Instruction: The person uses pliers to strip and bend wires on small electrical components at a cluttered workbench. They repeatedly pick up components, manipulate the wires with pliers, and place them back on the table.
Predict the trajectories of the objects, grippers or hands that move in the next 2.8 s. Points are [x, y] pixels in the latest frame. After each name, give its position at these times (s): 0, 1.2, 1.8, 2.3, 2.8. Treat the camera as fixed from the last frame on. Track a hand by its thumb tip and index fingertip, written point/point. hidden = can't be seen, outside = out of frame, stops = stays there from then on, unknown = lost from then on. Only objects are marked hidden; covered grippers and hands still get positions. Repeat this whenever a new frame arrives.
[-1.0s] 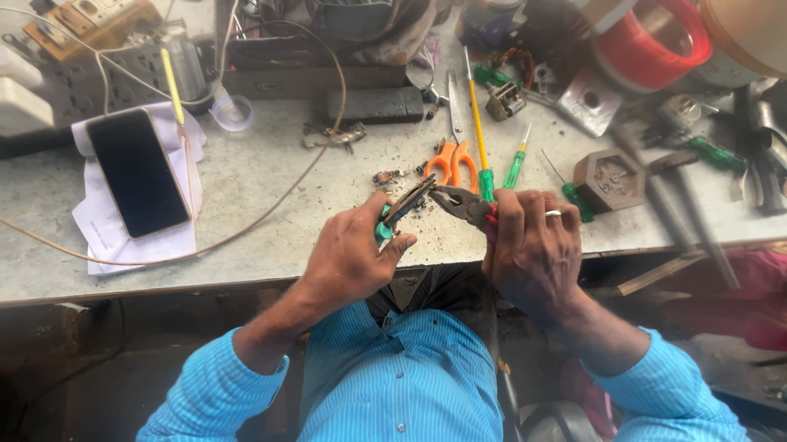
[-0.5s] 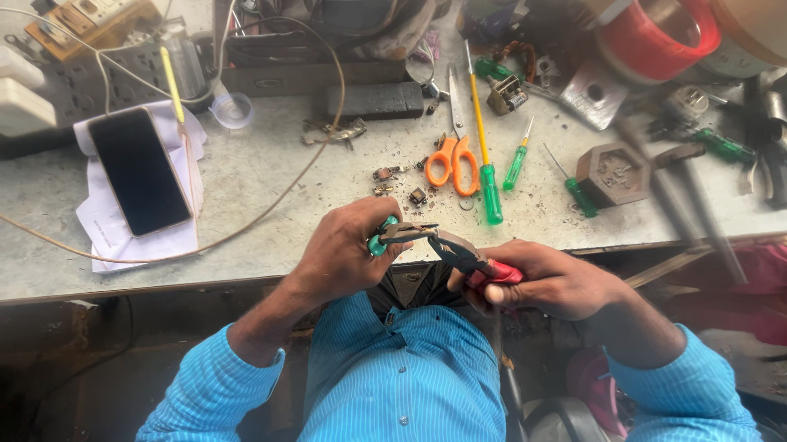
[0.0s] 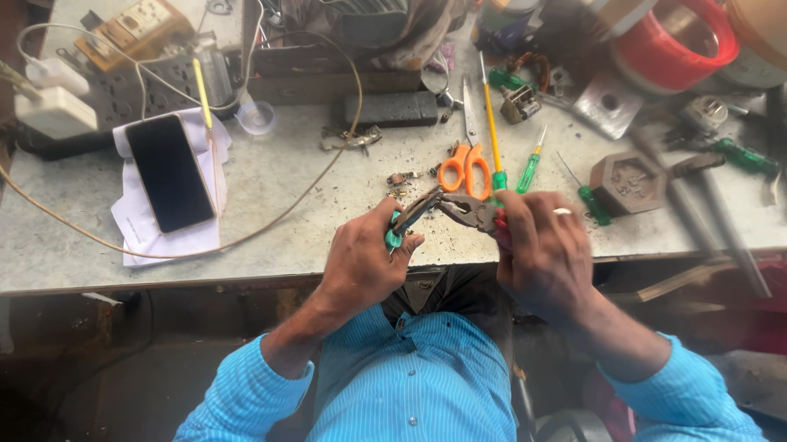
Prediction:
green-handled needle-nose pliers: [403, 222] [382, 219] [390, 225] [391, 218] [390, 214]
red-handled combination pliers: [489, 220] [519, 173] [527, 177] stops
tiny metal electrical part: [439, 195] [407, 180] [420, 193] [420, 181] [418, 175]
right hand: [501, 230]/[502, 201] [507, 207]/[512, 168] [423, 204]/[425, 198] [420, 193]/[427, 186] [418, 189]/[417, 186]

